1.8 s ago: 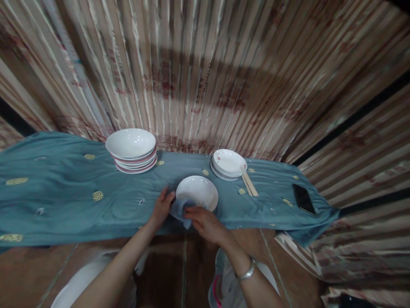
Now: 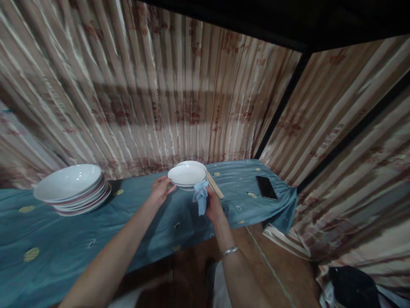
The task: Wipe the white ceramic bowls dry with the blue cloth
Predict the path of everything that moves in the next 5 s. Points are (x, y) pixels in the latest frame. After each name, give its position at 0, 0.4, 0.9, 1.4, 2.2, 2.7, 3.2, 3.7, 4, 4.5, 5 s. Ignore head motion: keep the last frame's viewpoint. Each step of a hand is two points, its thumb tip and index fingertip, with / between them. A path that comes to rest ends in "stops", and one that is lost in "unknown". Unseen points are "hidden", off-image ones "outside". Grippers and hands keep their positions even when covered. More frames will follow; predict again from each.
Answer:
white bowl with blue flower: (68, 183) (68, 183) (68, 183) (68, 183) (68, 183) (68, 183) (66, 188) (60, 184) (72, 178) (133, 209) (137, 217)
blue cloth: (201, 196) (192, 197) (190, 196) (174, 210) (132, 238) (114, 211) (116, 195) (113, 191) (122, 197) (159, 229) (163, 241)
left hand: (172, 179)/(168, 177) (177, 175)/(171, 173) (180, 178)/(176, 175) (161, 209)/(158, 205) unknown
right hand: (202, 187)/(201, 189) (195, 187)/(193, 183) (194, 186)/(195, 178) (174, 197)/(172, 200) (128, 220)/(130, 231) (102, 197)/(107, 202) (99, 185)/(107, 189) (101, 179)/(105, 184) (111, 178)/(120, 187) (156, 210)/(165, 220) (157, 220)/(168, 231)

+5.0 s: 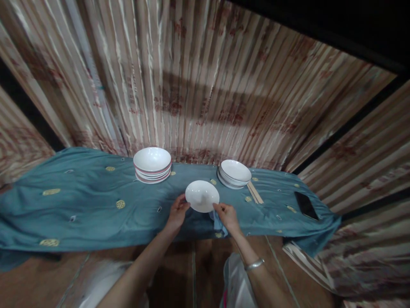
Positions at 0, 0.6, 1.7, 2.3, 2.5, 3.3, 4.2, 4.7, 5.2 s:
blue cloth: (218, 222) (209, 187) (193, 189) (205, 189) (203, 194) (202, 188) (192, 188) (202, 179) (207, 184)
right hand: (214, 203)/(221, 215) (215, 184)/(212, 179) (193, 199)/(185, 194) (207, 195)/(204, 198) (204, 200)/(202, 206) (203, 197)/(199, 199) (191, 199)/(182, 192) (201, 191)/(196, 183) (208, 195)/(205, 196)

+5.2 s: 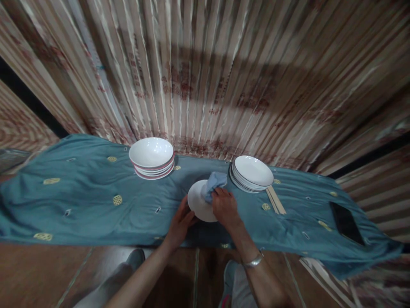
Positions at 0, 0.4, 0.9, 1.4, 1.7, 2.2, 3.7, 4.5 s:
blue cloth: (215, 184) (206, 198) (203, 192) (210, 188) (207, 197) (199, 199) (208, 218) (211, 186)
right hand: (215, 198)/(212, 198) (206, 208)/(203, 213) (201, 206)/(193, 200) (209, 201)/(207, 202) (208, 204)/(210, 213) (200, 204)/(192, 203) (206, 213)/(199, 217) (211, 194)/(209, 180)

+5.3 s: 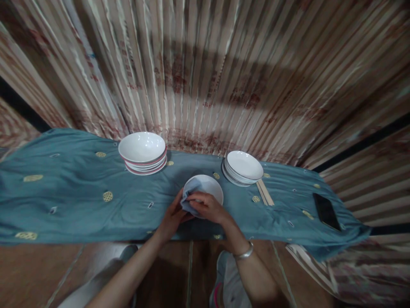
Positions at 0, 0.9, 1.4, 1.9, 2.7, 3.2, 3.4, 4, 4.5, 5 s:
white bowl with blue flower: (204, 196) (204, 197) (204, 197) (203, 197) (201, 194) (200, 192) (199, 190) (192, 192) (191, 194) (191, 189)
blue cloth: (190, 195) (204, 186) (195, 193) (199, 202) (217, 195) (228, 190) (227, 189) (195, 183) (192, 175) (194, 182)
right hand: (190, 203)/(184, 202) (205, 192)/(200, 187) (194, 202)/(187, 201) (201, 211)/(203, 216) unknown

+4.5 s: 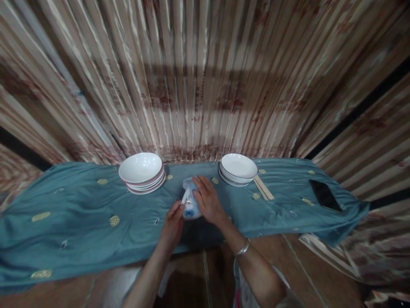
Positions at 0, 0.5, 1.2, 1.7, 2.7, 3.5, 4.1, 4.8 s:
white bowl with blue flower: (193, 204) (192, 199) (185, 209) (190, 207) (178, 213) (181, 213) (187, 212) (190, 217)
blue cloth: (190, 186) (194, 191) (199, 198) (206, 196) (193, 199) (195, 200) (182, 196) (186, 194)
left hand: (186, 204)/(188, 202) (180, 202)/(184, 201) (176, 209)/(177, 206) (185, 212)/(185, 208) (171, 214)/(171, 206) (173, 213)/(173, 208) (176, 216)/(178, 211) (180, 218)/(185, 219)

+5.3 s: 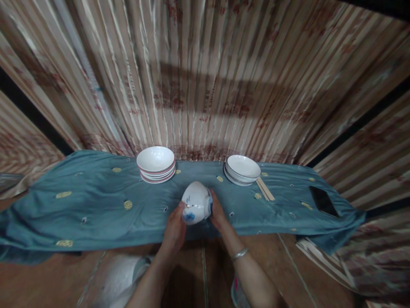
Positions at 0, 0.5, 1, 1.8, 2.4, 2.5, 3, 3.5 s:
white bowl with blue flower: (196, 203) (188, 202) (181, 199) (183, 197) (186, 200) (183, 200) (182, 203) (195, 203)
blue cloth: (210, 204) (203, 200) (196, 196) (188, 187) (179, 190) (178, 192) (182, 198) (190, 191)
left hand: (185, 201)/(190, 204) (175, 199)/(181, 192) (168, 198)/(175, 191) (181, 199)/(185, 195) (175, 200)/(179, 195) (172, 201)/(178, 196) (171, 201)/(176, 197) (179, 201)/(189, 199)

